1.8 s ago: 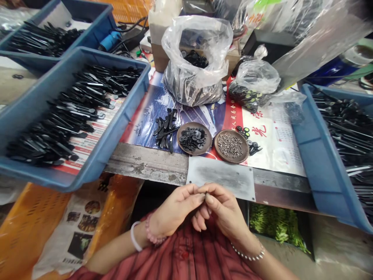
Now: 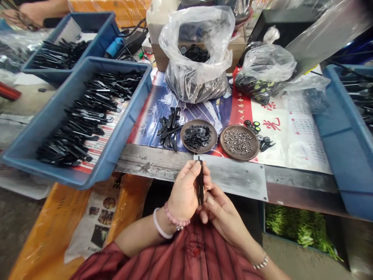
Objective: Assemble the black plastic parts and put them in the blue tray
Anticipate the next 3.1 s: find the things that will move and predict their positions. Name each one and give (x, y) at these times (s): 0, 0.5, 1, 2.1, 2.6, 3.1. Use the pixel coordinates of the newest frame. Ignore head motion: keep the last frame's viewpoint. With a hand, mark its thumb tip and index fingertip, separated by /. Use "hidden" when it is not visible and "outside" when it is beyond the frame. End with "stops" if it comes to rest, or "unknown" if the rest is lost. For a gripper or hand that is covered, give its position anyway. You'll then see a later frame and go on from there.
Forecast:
black plastic compass body: (200, 184) (195, 182) (193, 180) (193, 178) (192, 184) (187, 188)
left hand: (203, 163)/(202, 165) (199, 163)/(195, 167) (195, 162)/(192, 164) (196, 161)/(192, 165) (199, 168)/(195, 173) (194, 172)/(191, 182)
right hand: (206, 197)/(200, 190) (204, 198)/(201, 206) (197, 203)/(195, 211) (190, 208)/(191, 209) (259, 163)/(255, 162) (262, 120)/(257, 122)

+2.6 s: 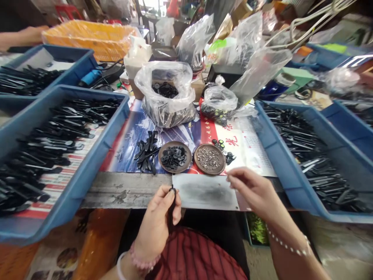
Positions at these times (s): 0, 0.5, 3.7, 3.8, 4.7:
black plastic compass body: (171, 208) (167, 214) (165, 213) (162, 213) (180, 213)
black round cover with stem: hidden hidden hidden (173, 202) (184, 204)
left hand: (177, 191)/(174, 196) (173, 195)/(171, 206) (160, 219)/(169, 212) (161, 217)/(167, 214) (183, 209)/(182, 214)
right hand: (226, 177)/(224, 177) (225, 140)/(222, 142) unknown

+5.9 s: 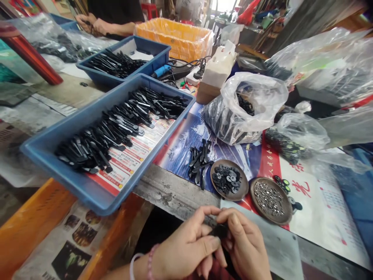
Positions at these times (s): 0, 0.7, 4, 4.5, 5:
black plastic compass body: (214, 235) (218, 235) hidden (235, 244) (235, 245)
black round cover with stem: (221, 230) (222, 232) hidden (240, 238) (242, 239)
right hand: (226, 215)/(217, 225) (227, 221)/(216, 233) unknown

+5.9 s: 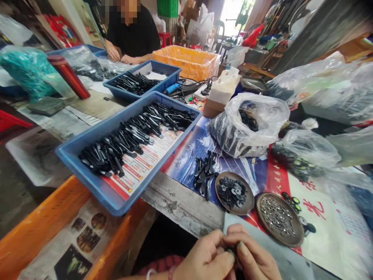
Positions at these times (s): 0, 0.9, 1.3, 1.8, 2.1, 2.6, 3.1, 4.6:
black plastic compass body: (230, 253) (250, 266) (251, 257) (252, 263) (248, 258) (250, 250) (258, 273) (250, 253)
black round cover with stem: (232, 250) (257, 261) (259, 254) (257, 259) (252, 254) (253, 242) (263, 252) (254, 245)
black round cap with green center: hidden hidden hidden hidden (298, 199) (262, 250) (276, 266) (255, 252)
left hand: (242, 254)/(235, 255) (261, 275)/(248, 238) (249, 263)/(255, 252) (262, 265)/(253, 267) (258, 258)/(247, 258) (254, 247)/(254, 246) (264, 256)/(264, 256) (249, 253)/(256, 247)
right hand: (237, 243)/(223, 242) (266, 254)/(253, 252) (277, 250)/(262, 253) (302, 198)/(302, 200) (300, 197)/(303, 200) (271, 260)/(259, 254) (277, 266)/(277, 254) (260, 257)/(252, 240)

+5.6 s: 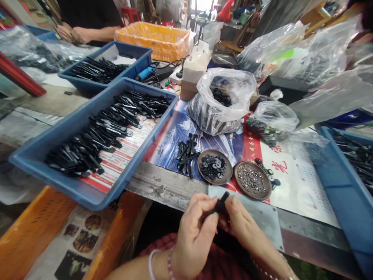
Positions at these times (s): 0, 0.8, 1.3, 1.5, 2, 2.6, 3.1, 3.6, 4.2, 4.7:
black plastic compass body: (216, 210) (204, 205) (204, 205) (206, 204) (227, 218) (231, 218) (234, 226) (233, 230) (230, 230) (215, 218)
black round cover with stem: (221, 205) (210, 201) (211, 200) (212, 199) (232, 213) (237, 212) (239, 220) (237, 224) (235, 221) (214, 198)
black round cap with green center: (221, 208) (210, 205) (210, 204) (211, 203) (230, 217) (236, 216) (237, 224) (237, 229) (223, 212) (214, 201)
left hand: (213, 213)/(222, 203) (203, 208)/(209, 201) (204, 206)/(209, 200) (206, 204)/(209, 201) (225, 219)/(226, 215) (229, 220)/(227, 213) (232, 231)/(241, 226) (228, 235)/(240, 233) (226, 236)/(237, 234) (216, 206)/(212, 200)
right hand: (228, 196)/(223, 225) (197, 151)/(196, 153) (216, 145)/(216, 148) (225, 154)/(222, 151) (247, 194)/(242, 197) (236, 214)/(241, 218) (245, 223)/(237, 248) (231, 229)/(230, 239) (232, 223)/(231, 243) (212, 239)/(220, 254)

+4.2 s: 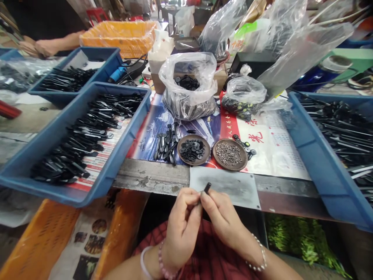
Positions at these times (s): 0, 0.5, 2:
black plastic compass body: (201, 200) (191, 194) (195, 207)
black round cover with stem: (206, 191) (190, 177) (191, 192)
black round cap with green center: (196, 187) (190, 180) (191, 194)
left hand: (198, 205)/(205, 201) (188, 183)/(188, 179) (198, 210)/(197, 214)
right hand: (201, 194)/(205, 211) (190, 211)/(199, 223) (196, 227)/(207, 238)

